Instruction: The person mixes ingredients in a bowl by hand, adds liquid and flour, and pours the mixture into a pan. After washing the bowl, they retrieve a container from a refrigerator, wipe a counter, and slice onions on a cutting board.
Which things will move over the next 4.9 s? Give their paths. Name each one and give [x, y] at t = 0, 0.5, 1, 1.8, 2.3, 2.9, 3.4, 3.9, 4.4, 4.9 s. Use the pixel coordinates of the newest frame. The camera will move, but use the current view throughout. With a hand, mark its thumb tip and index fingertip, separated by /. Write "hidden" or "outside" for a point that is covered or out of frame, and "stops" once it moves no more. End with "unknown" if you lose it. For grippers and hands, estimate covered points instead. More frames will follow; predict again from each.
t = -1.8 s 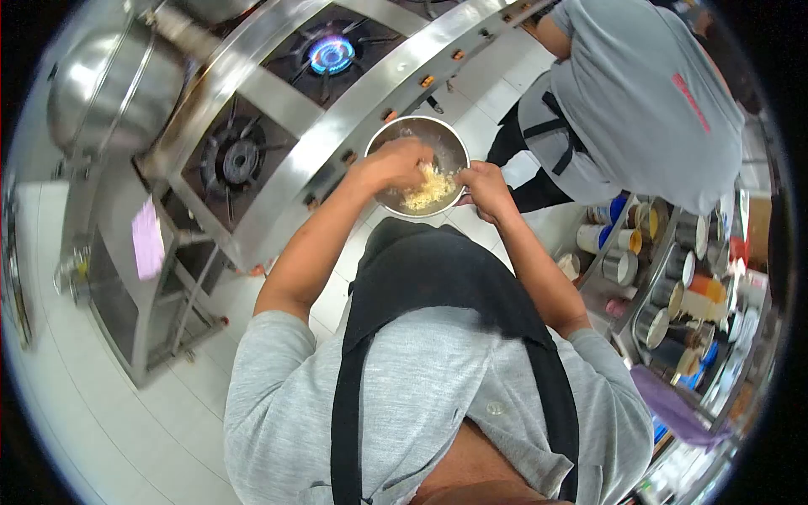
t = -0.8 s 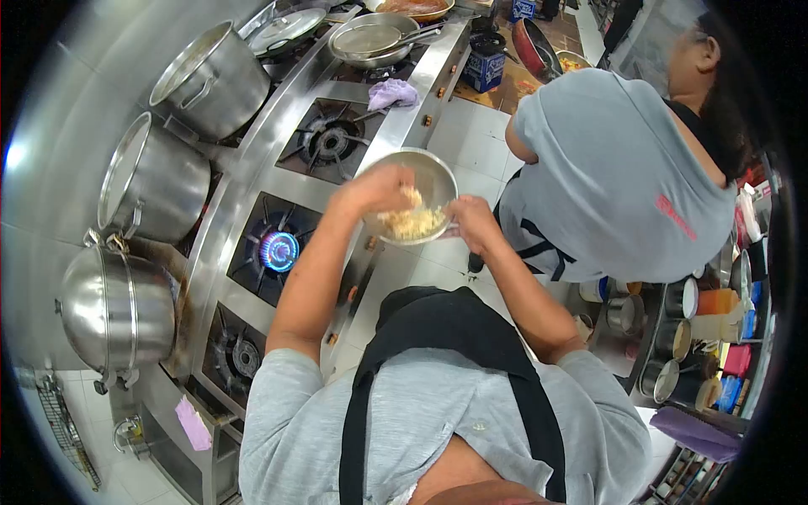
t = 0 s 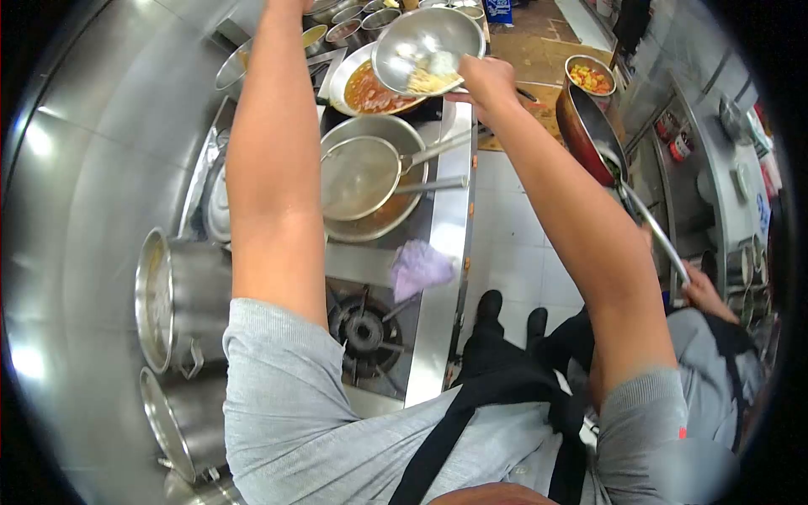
small steel mixing bowl: [428, 52] [435, 61] [428, 59] [476, 48] outside outside outside outside outside outside
chopped pale yellow food: [432, 81] [431, 73] [439, 77] [460, 64] [420, 28] outside hidden hidden hidden hidden
left hand: outside [379, 82]/[374, 81] [425, 85]/[424, 76] [397, 75]/[392, 74] [281, 3]/[281, 3] outside outside outside outside outside
right hand: [457, 63]/[456, 64] [449, 60]/[448, 65] [439, 59]/[438, 62] [487, 53]/[487, 55] [470, 25]/[468, 22] outside outside outside outside outside

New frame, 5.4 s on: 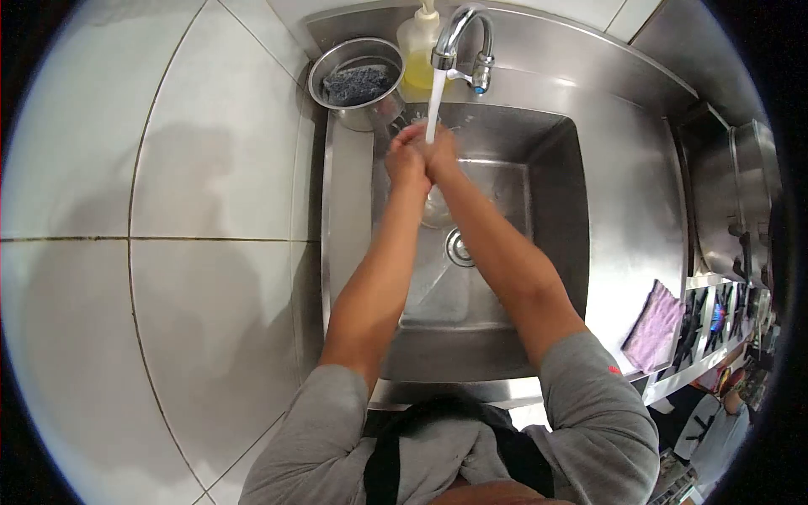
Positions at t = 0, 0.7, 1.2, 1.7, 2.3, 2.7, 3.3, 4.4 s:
small steel mixing bowl: [436, 206] [443, 188] [441, 194] [442, 184] [432, 178] [434, 153] [450, 224] [622, 402]
left hand: [416, 134]/[422, 126] [424, 145]/[422, 138] [417, 183]/[426, 179] [461, 171]/[460, 167] [422, 154]/[424, 147] [429, 152]/[428, 143] [431, 232]/[431, 238] [554, 421]/[554, 398]
right hand: [418, 129]/[421, 127] [466, 182]/[479, 178] [405, 185]/[419, 176] [466, 189]/[468, 176] [425, 135]/[425, 122] [482, 72]/[486, 80] [472, 69]/[456, 95] [525, 460]/[526, 458]

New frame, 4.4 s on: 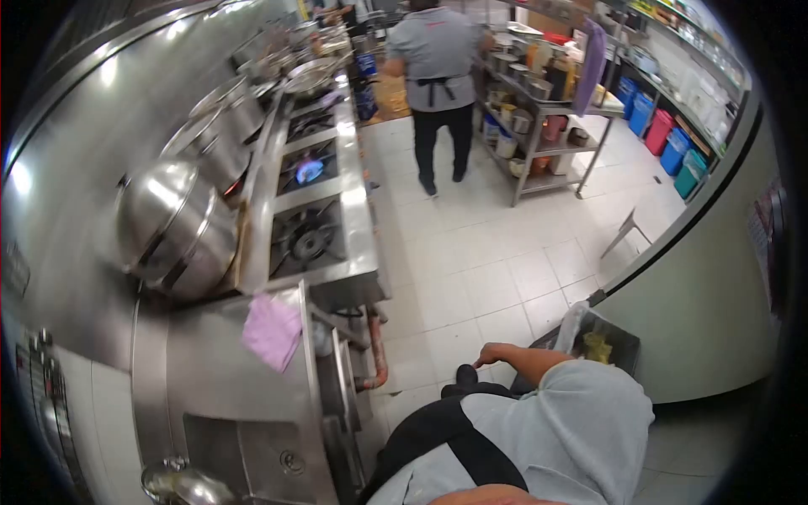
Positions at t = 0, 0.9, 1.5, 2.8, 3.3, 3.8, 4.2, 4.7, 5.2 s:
small steel mixing bowl: [189, 485] [597, 201] [643, 164] [616, 81] hidden hidden hidden outside hidden
white dish of green vegetables: hidden hidden hidden [489, 47] [489, 47] [489, 47] [489, 47] [488, 46] [522, 36]
left hand: outside/[206, 504] [589, 184]/[595, 184] [608, 92]/[609, 94] [623, 70]/[621, 68] outside [552, 5]/[550, 6] [524, 31]/[523, 32] [495, 48]/[494, 51] [528, 37]/[526, 39]
right hand: [474, 367]/[482, 356] [611, 211]/[609, 214] [654, 168]/[653, 169] [638, 85]/[638, 88] [614, 112]/[616, 115] [572, 82]/[574, 84] [546, 60]/[547, 62] [575, 77]/[576, 79] [593, 96]/[594, 97]

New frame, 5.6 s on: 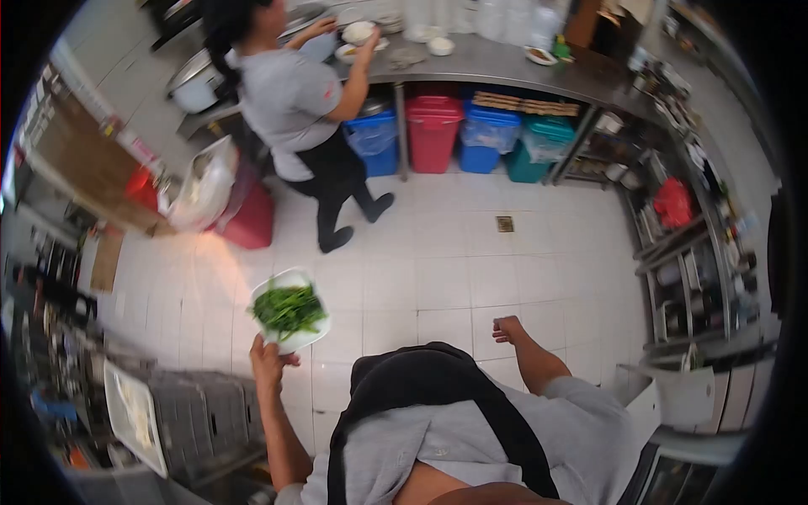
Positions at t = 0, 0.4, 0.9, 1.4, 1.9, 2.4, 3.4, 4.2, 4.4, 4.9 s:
white dish of green vegetables: [289, 311] [484, 143] [508, 68] hidden hidden hidden hidden hidden hidden hidden
left hand: [274, 345]/[278, 331] [459, 153]/[464, 157] [504, 76]/[504, 82] [487, 284]/[487, 289] [443, 316]/[444, 312] [429, 453]/[431, 452] outside outside outside outside
right hand: [492, 321]/[493, 326] [526, 374]/[524, 377] [495, 358]/[487, 355] [420, 370]/[414, 367] [296, 398]/[297, 393] outside outside outside outside outside

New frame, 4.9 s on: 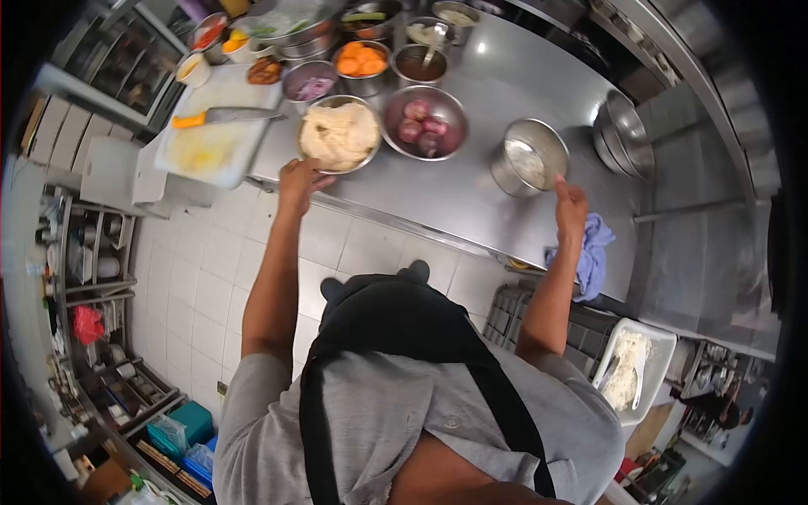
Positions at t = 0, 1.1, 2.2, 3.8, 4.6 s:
straight-sided steel pot: [530, 157] [551, 186] [557, 204] [304, 221] [110, 230]
shallow steel bowl: [340, 135] [493, 145] [592, 163] [504, 92] [504, 92]
pale battered meat pieces: [338, 135] [500, 143] [568, 193] [330, 200] [119, 230]
left hand: [317, 159]/[318, 159] [452, 141]/[458, 137] [571, 151]/[571, 148] [210, 298]/[216, 293] [199, 339]/[198, 340]
right hand: [559, 181]/[561, 192] [570, 194]/[565, 195] [582, 204]/[575, 205] [363, 236]/[361, 231] [130, 219]/[133, 221]

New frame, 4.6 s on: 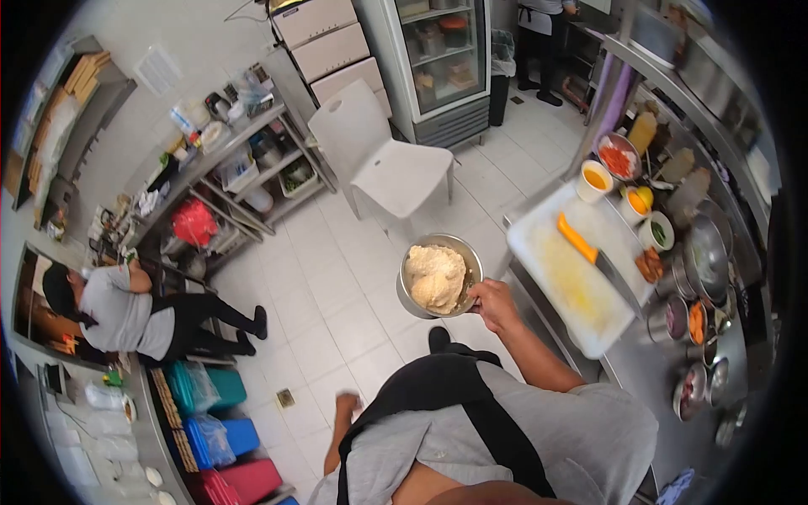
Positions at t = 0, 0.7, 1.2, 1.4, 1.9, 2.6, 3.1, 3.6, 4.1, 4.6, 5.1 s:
straight-sided steel pot: [439, 275] [494, 134] [541, 98] [546, 86] [550, 55] [529, 51] [525, 50] [527, 41] outside outside outside
pale battered meat pieces: [436, 276] [493, 133] [542, 97] [547, 85] [549, 55] [528, 52] [524, 50] [526, 40] outside outside hidden
glass refrigerator door: [444, 53] [444, 53] [444, 53] [444, 53] [435, 6] outside outside stops
clear lidded plastic container: hidden hidden hidden hidden hidden outside outside outside outside [460, 15] [454, 23]
left hand: [362, 396]/[356, 394] [359, 233]/[355, 235] outside outside outside outside outside outside outside [461, 22]/[452, 27] [456, 29]/[446, 35]
right hand: [472, 288]/[469, 289] [509, 145]/[510, 148] [551, 107]/[550, 109] [558, 93]/[558, 95] [564, 61]/[566, 62] [540, 50]/[539, 52] [538, 49]/[538, 50] [541, 41]/[541, 42] outside outside outside

